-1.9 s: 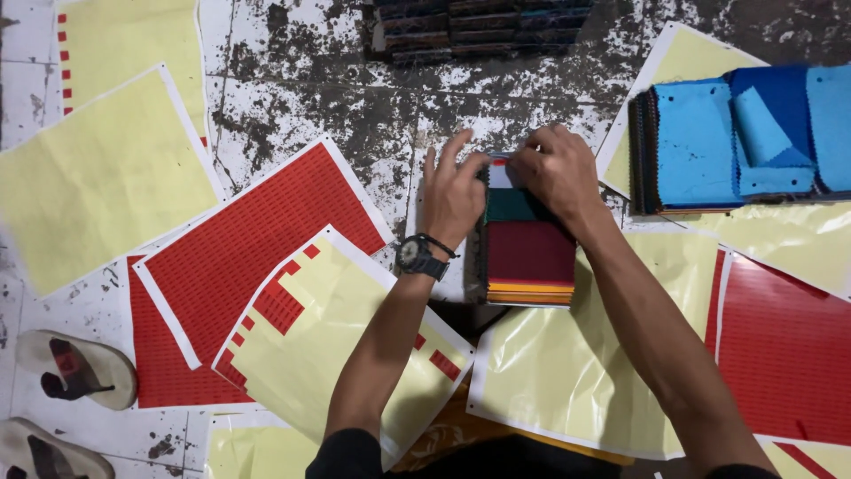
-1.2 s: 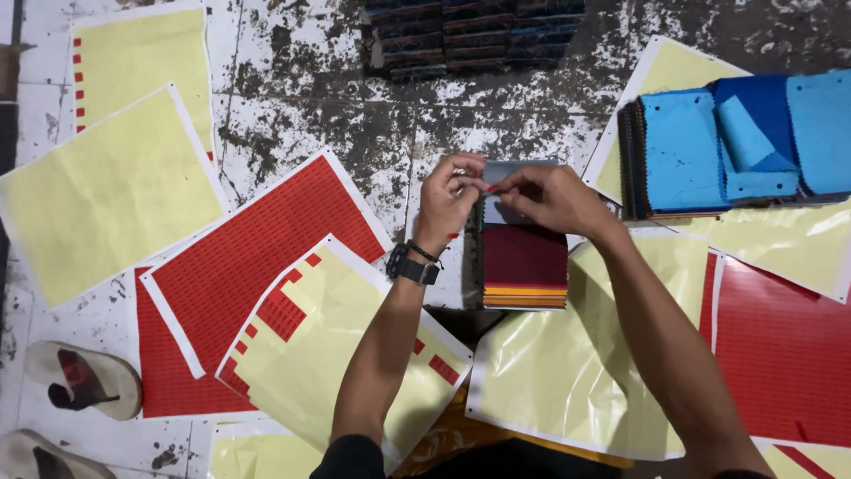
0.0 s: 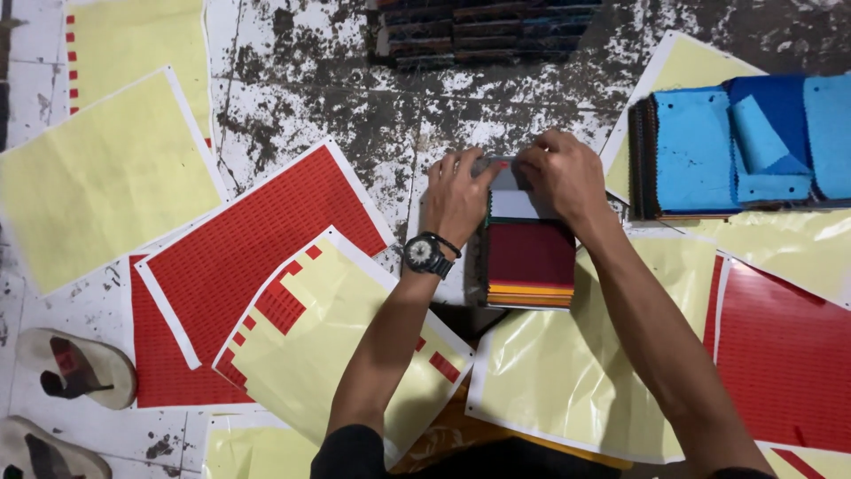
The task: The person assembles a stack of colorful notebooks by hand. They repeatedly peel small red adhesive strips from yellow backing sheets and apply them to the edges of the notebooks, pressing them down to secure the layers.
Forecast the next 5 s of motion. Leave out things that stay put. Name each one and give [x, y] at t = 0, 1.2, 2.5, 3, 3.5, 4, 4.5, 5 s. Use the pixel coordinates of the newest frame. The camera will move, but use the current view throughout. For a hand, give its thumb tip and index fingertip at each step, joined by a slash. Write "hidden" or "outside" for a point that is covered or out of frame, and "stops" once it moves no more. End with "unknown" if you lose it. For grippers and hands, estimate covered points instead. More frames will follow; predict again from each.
small red sticker: hidden [501, 184] [500, 164] hidden hidden hidden hidden hidden
small red sticker: hidden hidden hidden [504, 193] [512, 175] [504, 167] [499, 164] hidden
small red sticker: hidden [464, 227] hidden [476, 212] [476, 195] [471, 201] [465, 207] [460, 213]
left hand: [481, 176]/[496, 170] [492, 176]/[495, 149] [474, 185]/[490, 168] [492, 147]/[500, 143] [472, 140]/[476, 130] [479, 180]/[496, 169] [478, 177]/[502, 171] [474, 153]/[486, 143]
right hand: [525, 167]/[525, 162] [514, 192]/[510, 187] [519, 157]/[530, 164] [514, 200]/[509, 189] [524, 182]/[519, 182] [514, 175]/[513, 171] [522, 166]/[520, 160] [516, 225]/[516, 205]

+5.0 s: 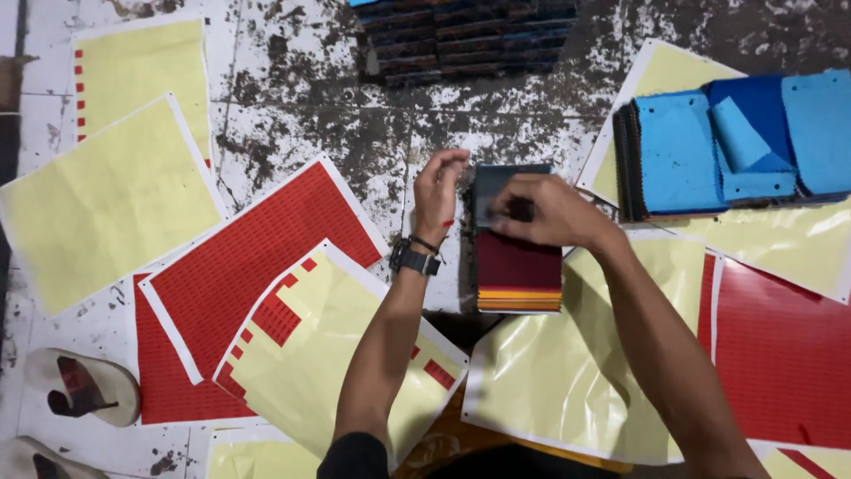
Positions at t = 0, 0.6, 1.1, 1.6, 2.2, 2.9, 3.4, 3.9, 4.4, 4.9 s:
multicolored fabric swatch book: [517, 243] [517, 243] [516, 247] [516, 245] [516, 246] [485, 274] [493, 260] stops
yellow backing sheet with red stickers: [334, 353] [334, 353] [334, 353] [334, 353] [334, 353] [334, 353] [346, 369] [347, 384] [342, 381] [334, 387]
small red sticker: [447, 222] [489, 186] [487, 181] [486, 176] hidden hidden hidden hidden hidden hidden
left hand: [458, 164]/[469, 153] [452, 160]/[455, 146] [482, 180]/[475, 161] [475, 184]/[466, 163] [492, 215]/[474, 192] [417, 252]/[410, 225] [285, 367]/[242, 349] [315, 374]/[280, 350] [309, 352]/[283, 339] [282, 354]/[281, 352]
right hand: [500, 231]/[499, 212] [496, 199]/[492, 196] [494, 183]/[497, 180] [511, 168]/[519, 179] [511, 224]/[513, 222] [478, 250]/[480, 217] [346, 311]/[349, 267] [283, 304]/[297, 290] [288, 300]/[291, 298] [303, 348]/[308, 326]

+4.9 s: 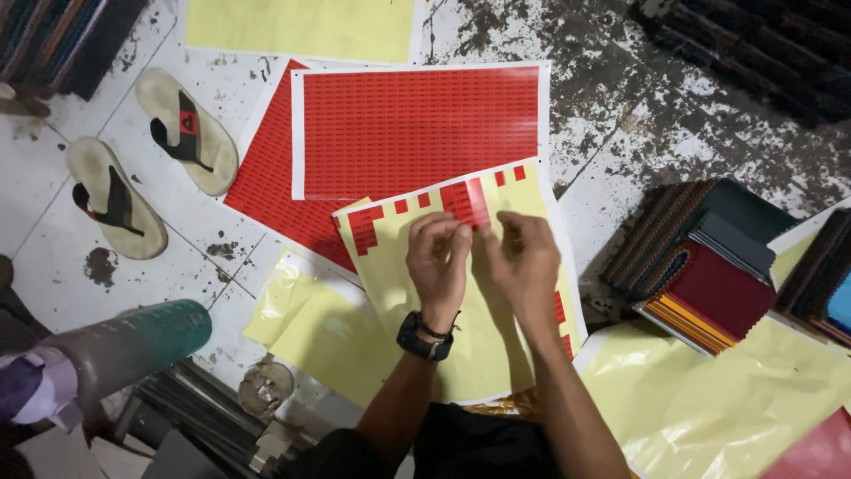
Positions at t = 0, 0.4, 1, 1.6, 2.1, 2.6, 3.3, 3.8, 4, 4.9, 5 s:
left hand: [467, 226]/[460, 224] [463, 233]/[458, 227] [458, 233]/[436, 214] [477, 231]/[445, 192] [473, 228]/[445, 195] [481, 230]/[458, 196] [489, 234]/[463, 198] [461, 220]/[428, 196] [461, 221]/[431, 197] [450, 203]/[415, 190] [425, 203]/[400, 189]
right hand: [487, 233]/[501, 216] [481, 228]/[489, 228] [475, 223]/[495, 213] [492, 250]/[486, 230] [477, 226]/[477, 220] [487, 220]/[482, 226] [494, 220]/[486, 227] [473, 212]/[490, 207] [473, 211]/[481, 212] [474, 201]/[476, 210] [469, 217]/[480, 218]

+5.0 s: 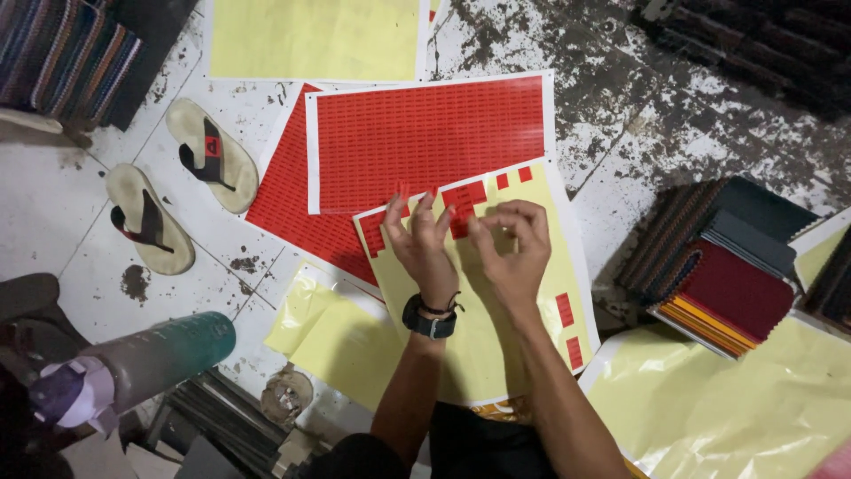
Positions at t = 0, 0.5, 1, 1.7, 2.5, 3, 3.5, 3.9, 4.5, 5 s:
multicolored fabric swatch book: [735, 267] [735, 267] [735, 267] [735, 267] [738, 267] [720, 270] [725, 270] [755, 269] [735, 268] [724, 268]
yellow backing sheet with red stickers: [475, 285] [471, 285] [474, 265] stops
small red sticker: hidden hidden hidden [757, 270] [769, 189] [749, 189] [746, 189] hidden hidden hidden
small red sticker: hidden hidden hidden hidden hidden hidden hidden [769, 187] [748, 188] [744, 187]
left hand: [429, 209]/[405, 196] [413, 215]/[403, 197] [403, 204]/[402, 187] [737, 251]/[753, 266] [718, 192]/[747, 187] [718, 183]/[740, 187] [714, 191]/[739, 187] [722, 194]/[781, 166] [701, 184]/[738, 175] [714, 191]/[732, 191]
right hand: [472, 220]/[484, 221] [472, 202]/[491, 197] [472, 226]/[483, 223] [759, 291]/[762, 281] [786, 199]/[775, 199] [748, 198]/[743, 197] [767, 193]/[769, 201] [776, 210]/[775, 200] [755, 198]/[749, 199] [750, 209]/[771, 184]

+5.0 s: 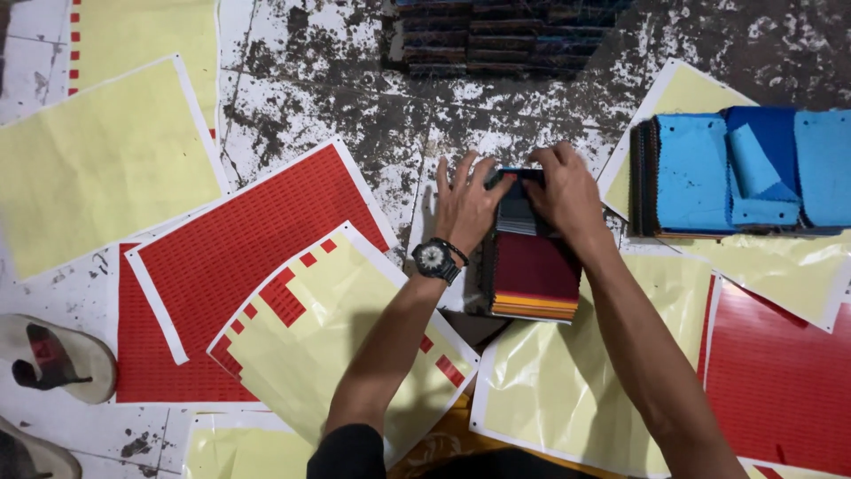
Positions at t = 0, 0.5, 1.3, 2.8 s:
left hand: [492, 188]/[505, 182] [465, 189]/[479, 168] [490, 192]/[499, 165] [487, 192]/[505, 178]
right hand: [531, 187]/[533, 161] [527, 182]/[532, 166] [526, 194]/[520, 189] [530, 180]/[530, 173]

